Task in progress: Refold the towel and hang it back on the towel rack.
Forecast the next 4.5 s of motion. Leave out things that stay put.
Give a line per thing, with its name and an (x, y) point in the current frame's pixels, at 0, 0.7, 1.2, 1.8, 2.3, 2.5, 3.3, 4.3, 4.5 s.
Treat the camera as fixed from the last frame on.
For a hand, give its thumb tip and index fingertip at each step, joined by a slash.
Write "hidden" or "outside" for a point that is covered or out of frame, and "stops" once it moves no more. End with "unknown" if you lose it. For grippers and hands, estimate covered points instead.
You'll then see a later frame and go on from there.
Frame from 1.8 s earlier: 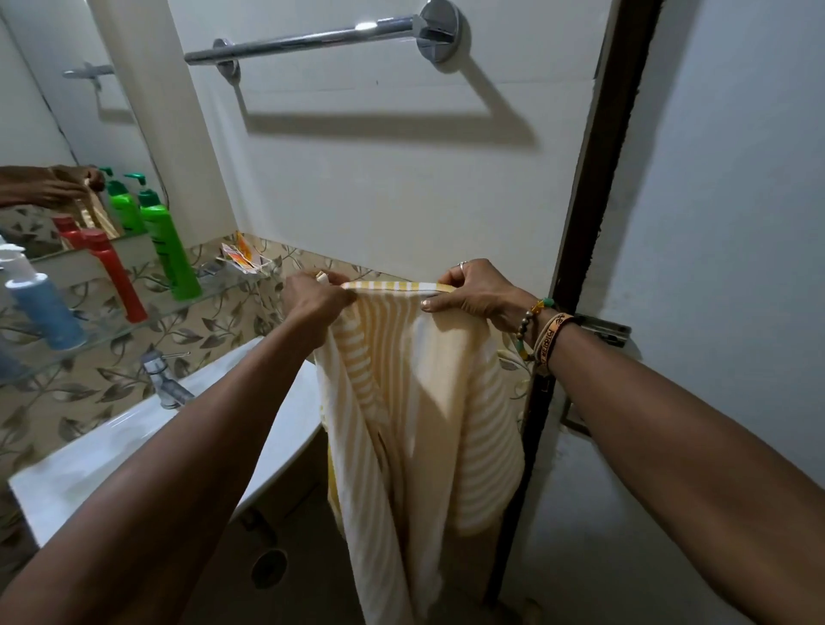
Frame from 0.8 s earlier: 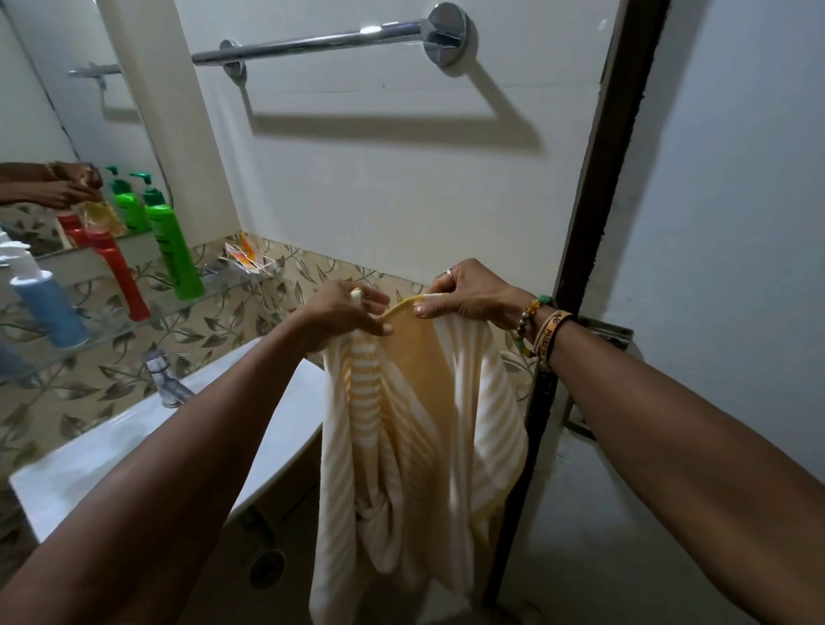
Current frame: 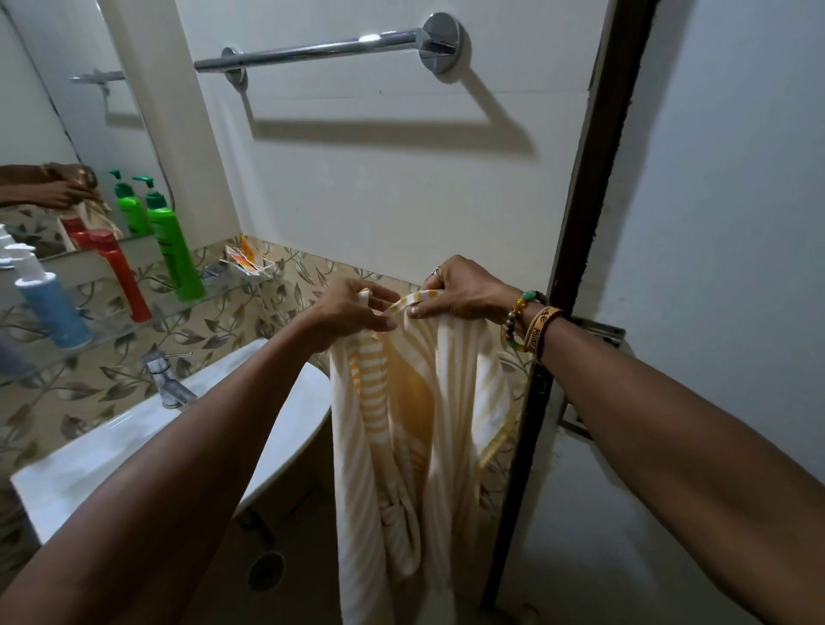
yellow and white striped towel: (410, 445) (411, 452) (388, 444) (404, 462) (414, 461) (416, 459) (406, 442) (411, 402) (413, 394)
left hand: (393, 327)/(397, 306) (416, 326)/(415, 312) (377, 307)/(367, 299) (387, 287)/(377, 286) (403, 283)/(402, 279) (402, 280)/(403, 278) (402, 280)/(405, 272) (409, 231)/(405, 244) (417, 255)/(414, 274)
right hand: (408, 315)/(415, 310) (401, 314)/(406, 309) (435, 287)/(437, 292) (411, 287)/(414, 291) (406, 276)/(415, 283) (408, 272)/(415, 280) (413, 266)/(411, 273) (423, 183)/(411, 186) (426, 178)/(416, 184)

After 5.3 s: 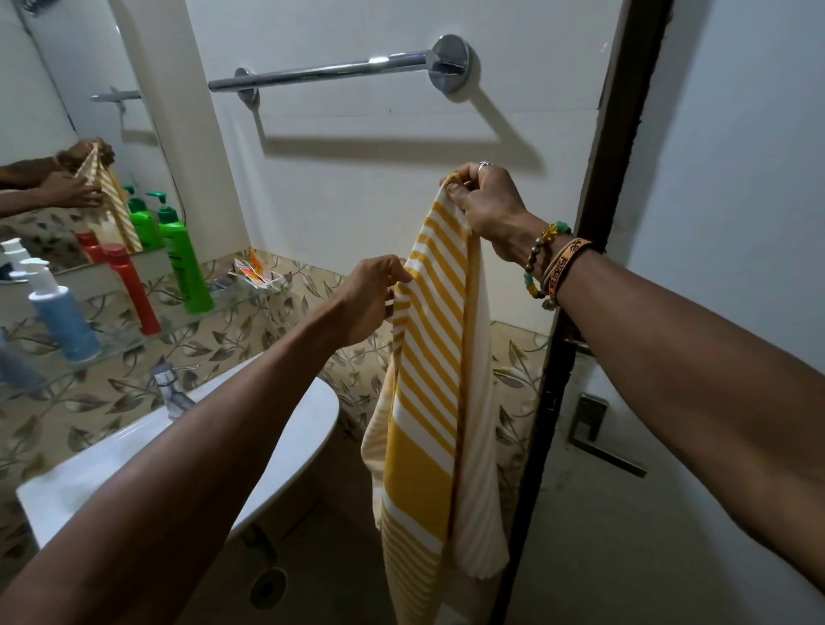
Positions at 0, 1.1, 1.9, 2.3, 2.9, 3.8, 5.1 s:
yellow and white striped towel: (436, 412) (452, 420) (430, 416) (419, 434) (460, 446) (436, 407) (438, 408)
left hand: (407, 280)/(418, 281) (417, 295)/(421, 310) (384, 309)/(381, 316) (421, 283)/(426, 271) (426, 283)/(415, 274) (429, 277)/(414, 288) (353, 307)/(359, 309)
right hand: (455, 182)/(442, 184) (468, 197)/(455, 197) (505, 226)/(491, 226) (394, 249)/(416, 265) (425, 269)/(426, 271) (452, 224)/(448, 226) (486, 219)/(492, 233)

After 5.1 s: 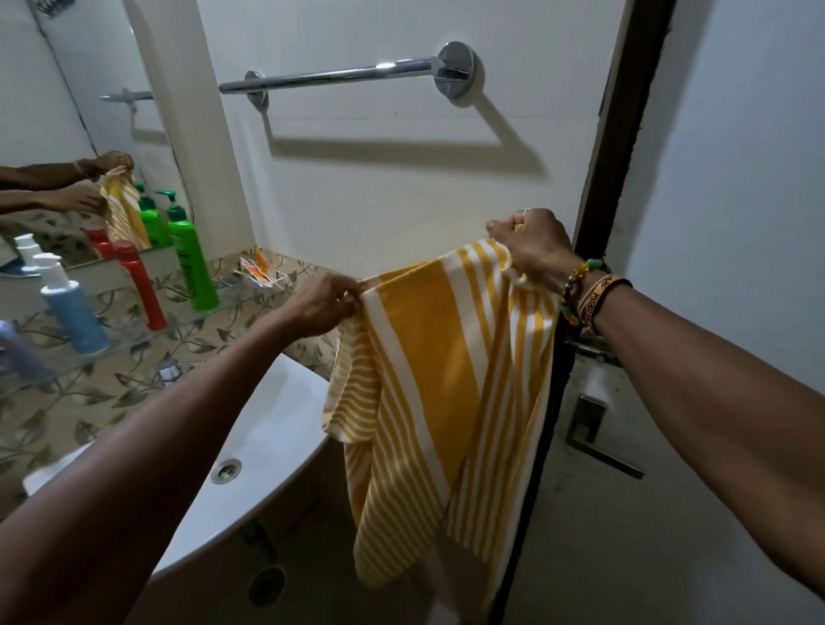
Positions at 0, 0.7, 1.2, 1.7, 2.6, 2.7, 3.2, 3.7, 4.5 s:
yellow and white striped towel: (438, 406) (448, 440) (461, 432) (468, 394) (433, 409) (430, 408) (427, 415) (436, 415) (413, 441)
left hand: (356, 305)/(362, 307) (417, 289)/(422, 295) (430, 304)/(426, 305) (407, 341)/(389, 356) (404, 262)/(417, 261) (405, 260)/(419, 258) (403, 274)/(390, 264) (336, 312)/(330, 316) (385, 296)/(388, 285)
right hand: (488, 222)/(493, 235) (424, 295)/(431, 291) (443, 267)/(453, 275) (480, 233)/(487, 240) (413, 276)/(424, 275) (415, 276)/(426, 274) (412, 283)/(425, 276) (440, 233)/(468, 248) (470, 282)/(458, 259)

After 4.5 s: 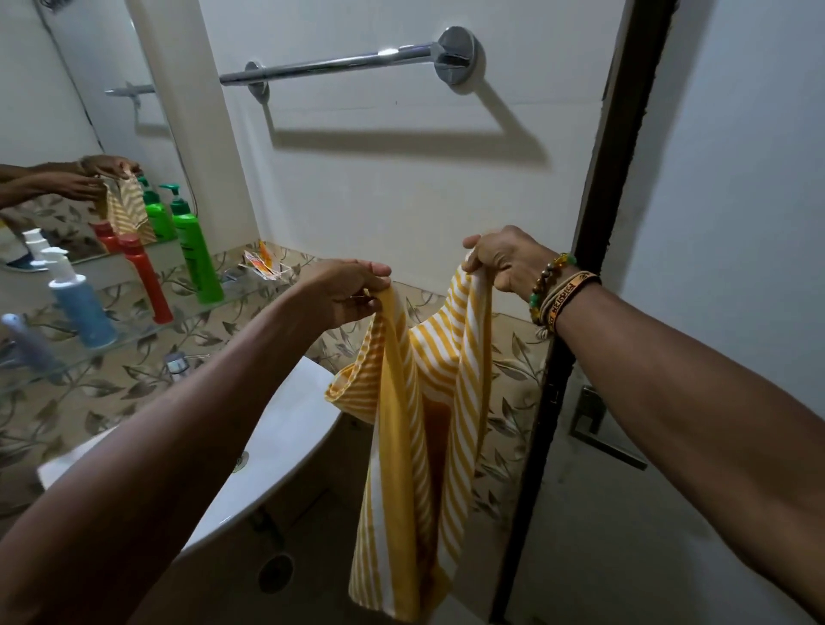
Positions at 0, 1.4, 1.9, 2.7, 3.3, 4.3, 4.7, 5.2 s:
yellow and white striped towel: (415, 432) (416, 410) (422, 401) (432, 374) (432, 388) (457, 417) (476, 404) (439, 379)
left hand: (386, 287)/(389, 277) (421, 245)/(409, 235) (433, 264)/(415, 244) (394, 292)/(397, 298) (410, 298)/(407, 299) (435, 289)/(439, 285) (405, 336)/(386, 346) (332, 261)/(306, 280)
right hand: (471, 273)/(460, 250) (424, 244)/(430, 216) (439, 238)/(439, 209) (459, 211)/(455, 181) (454, 222)/(442, 194) (439, 289)/(451, 294) (474, 264)/(478, 278) (518, 251)/(504, 246)

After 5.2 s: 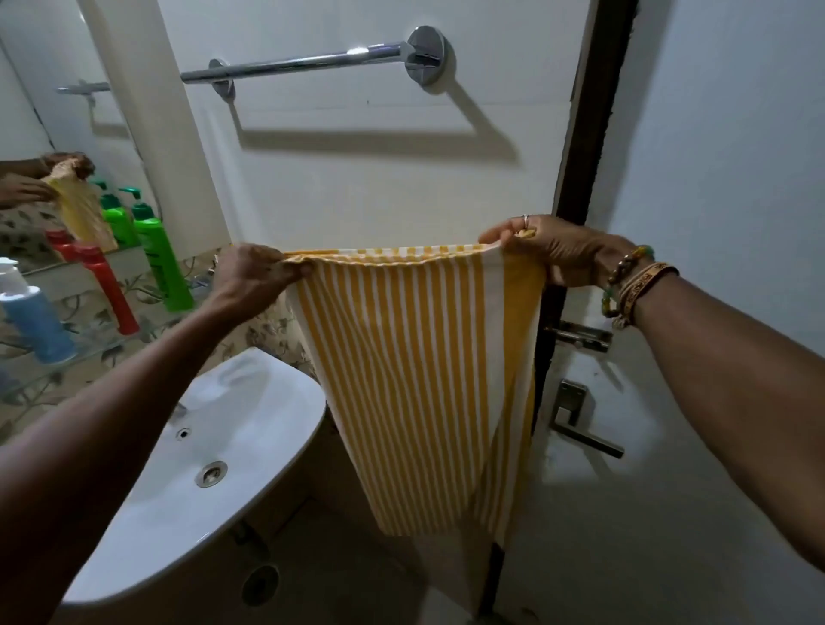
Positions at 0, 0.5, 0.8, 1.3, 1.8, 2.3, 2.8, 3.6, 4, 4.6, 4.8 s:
yellow and white striped towel: (420, 380) (394, 388) (371, 373) (388, 361) (381, 341) (375, 351) (395, 383) (370, 314) (368, 323) (388, 341) (384, 334)
left hand: (307, 265)/(281, 285) (289, 240)/(272, 244) (274, 218)/(264, 213) (272, 208)/(260, 194) (268, 207)/(272, 199) (348, 197)/(355, 199) (403, 254)/(405, 250) (382, 190)/(378, 183) (355, 163)/(348, 156) (349, 177)/(343, 172) (345, 190)/(337, 185)
right hand: (494, 250)/(480, 246) (512, 229)/(516, 223) (499, 271)/(496, 282) (508, 212)/(503, 206) (483, 179)/(487, 169) (417, 205)/(411, 195) (388, 217)/(393, 189) (402, 324)/(397, 320) (400, 361)/(398, 352) (436, 327)/(413, 338) (443, 315)/(426, 335)

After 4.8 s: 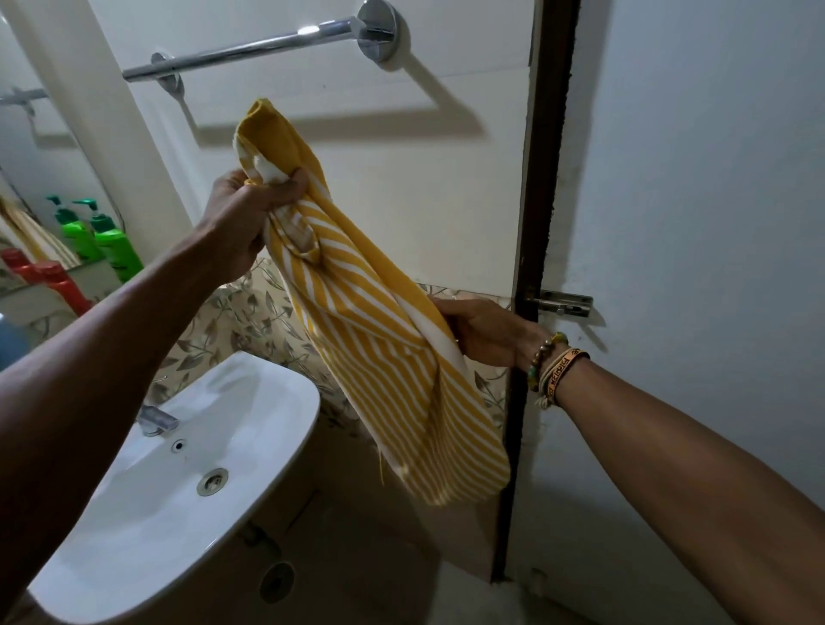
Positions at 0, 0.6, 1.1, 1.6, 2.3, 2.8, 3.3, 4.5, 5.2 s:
yellow and white striped towel: (367, 322) (379, 333) (365, 337) (373, 355) (393, 387) (383, 365) (384, 395) (348, 356) (367, 365)
left hand: (310, 179)/(301, 175) (287, 200)/(277, 193) (331, 174)/(321, 173) (317, 224)/(312, 219) (328, 237)/(326, 229) (346, 251)/(347, 246) (358, 267)/(359, 258) (312, 197)/(302, 187) (322, 216)/(315, 209)
right hand: (424, 296)/(410, 319) (433, 271)/(428, 280) (400, 348)/(409, 315) (429, 367)/(430, 361) (428, 316)/(405, 331) (410, 329)/(390, 342) (397, 281)/(375, 287) (392, 409)/(381, 396) (439, 367)/(444, 353)

